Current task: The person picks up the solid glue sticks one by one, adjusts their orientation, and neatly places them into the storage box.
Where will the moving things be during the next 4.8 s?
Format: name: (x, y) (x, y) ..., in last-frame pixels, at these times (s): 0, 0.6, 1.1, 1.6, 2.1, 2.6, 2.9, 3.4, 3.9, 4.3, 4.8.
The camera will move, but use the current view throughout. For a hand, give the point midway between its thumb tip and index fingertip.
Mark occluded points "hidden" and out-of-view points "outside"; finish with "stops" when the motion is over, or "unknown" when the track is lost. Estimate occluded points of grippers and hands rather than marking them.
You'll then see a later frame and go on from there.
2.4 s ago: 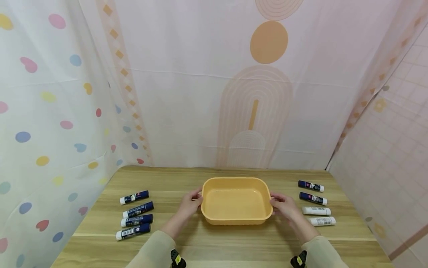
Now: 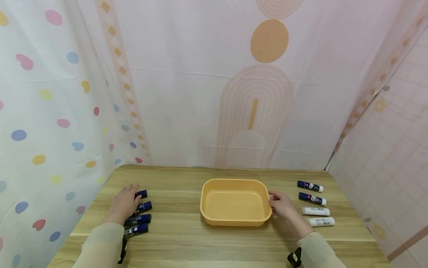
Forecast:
navy glue stick with white base: (138, 195) (137, 196) (135, 191) (149, 182) (166, 183) (183, 184) (194, 187) (217, 190) (235, 195) (245, 199) (254, 202)
left hand: (132, 189) (129, 193) (128, 186) (143, 174) (159, 175) (174, 176) (185, 179) (209, 183) (226, 188) (237, 192) (246, 195)

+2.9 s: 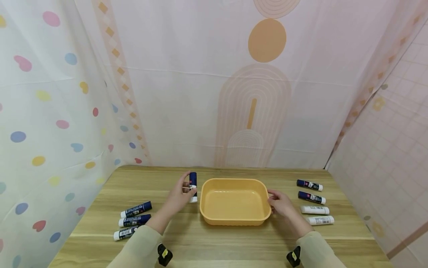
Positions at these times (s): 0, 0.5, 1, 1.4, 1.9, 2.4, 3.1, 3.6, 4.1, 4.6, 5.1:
navy glue stick with white base: (193, 187) (217, 190) (234, 194) (245, 198) (253, 201) (257, 205) stops
left hand: (184, 179) (208, 183) (225, 188) (236, 192) (245, 195) (249, 199) (246, 196) (220, 183) (171, 182) (144, 199) (136, 204)

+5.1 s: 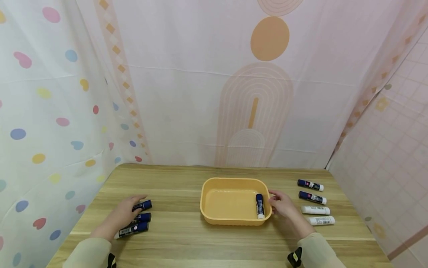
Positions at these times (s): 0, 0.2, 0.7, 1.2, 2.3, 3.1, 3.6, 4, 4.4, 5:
navy glue stick with white base: (137, 208) (137, 207) (140, 199) (161, 193) (206, 188) (240, 198) (253, 202) (254, 204) stops
left hand: (136, 202) (134, 204) (137, 190) (155, 183) (198, 179) (232, 189) (245, 196) stops

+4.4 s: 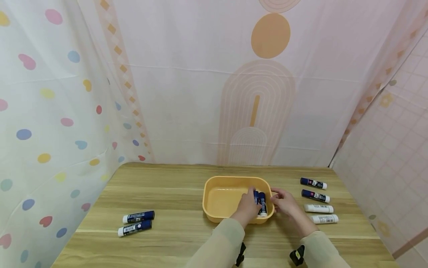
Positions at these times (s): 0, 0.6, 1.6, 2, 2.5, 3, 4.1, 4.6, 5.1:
navy glue stick with white base: (138, 217) (138, 217) (138, 217) (138, 217) (138, 217) (141, 216) (155, 192) (175, 190) (191, 190)
left hand: (248, 196) (245, 196) (196, 179) (173, 192) (144, 204) (138, 212) (153, 183) (169, 178) (182, 179)

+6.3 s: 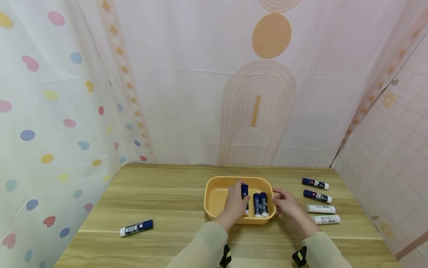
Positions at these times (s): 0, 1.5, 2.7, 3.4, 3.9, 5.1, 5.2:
navy glue stick with white base: (137, 228) (137, 228) (137, 228) (137, 228) (137, 228) (140, 220) (143, 217)
left hand: (238, 188) (239, 197) (236, 193) (194, 190) (158, 207) (140, 210) (143, 208)

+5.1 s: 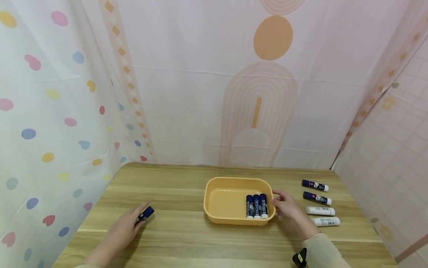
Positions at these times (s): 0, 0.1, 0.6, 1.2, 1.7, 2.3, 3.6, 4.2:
navy glue stick with white base: (140, 219) (144, 216) (156, 212) (183, 197) (208, 191) (226, 193) (244, 203) (243, 206)
left hand: (140, 210) (142, 207) (153, 201) (176, 187) (199, 180) (220, 184) (236, 196) (231, 197)

